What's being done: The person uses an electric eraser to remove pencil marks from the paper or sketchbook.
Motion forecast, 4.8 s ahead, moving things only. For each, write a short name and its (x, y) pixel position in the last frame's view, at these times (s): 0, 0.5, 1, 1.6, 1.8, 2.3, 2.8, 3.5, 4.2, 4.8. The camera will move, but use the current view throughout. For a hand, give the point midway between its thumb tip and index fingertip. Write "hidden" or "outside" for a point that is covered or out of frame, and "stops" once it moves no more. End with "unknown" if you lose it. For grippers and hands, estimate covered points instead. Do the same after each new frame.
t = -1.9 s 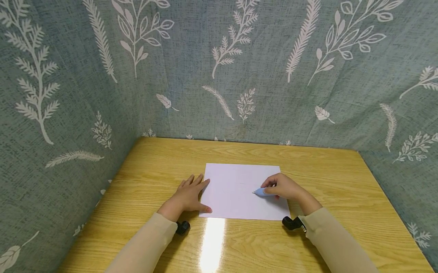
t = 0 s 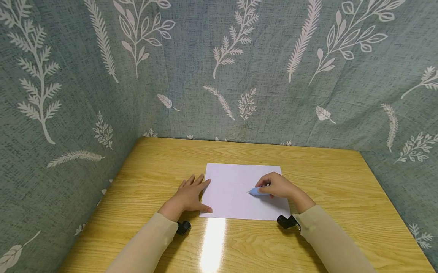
light blue electric eraser: (259, 191) (258, 191) (257, 190) (255, 190) (255, 190) (253, 190) (252, 190) (261, 185) (281, 189) (291, 189)
right hand: (251, 189) (250, 189) (249, 188) (247, 188) (246, 188) (245, 188) (244, 188) (253, 183) (272, 185) (282, 184)

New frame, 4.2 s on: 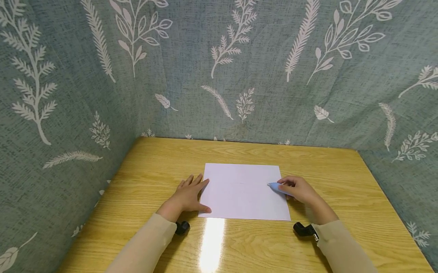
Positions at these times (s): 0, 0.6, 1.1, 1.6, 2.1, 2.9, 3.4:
light blue electric eraser: (280, 188) (290, 189) (297, 188) (297, 190) stops
right hand: (271, 184) (280, 184) (287, 181) (288, 182) (287, 183) (290, 185) (297, 187)

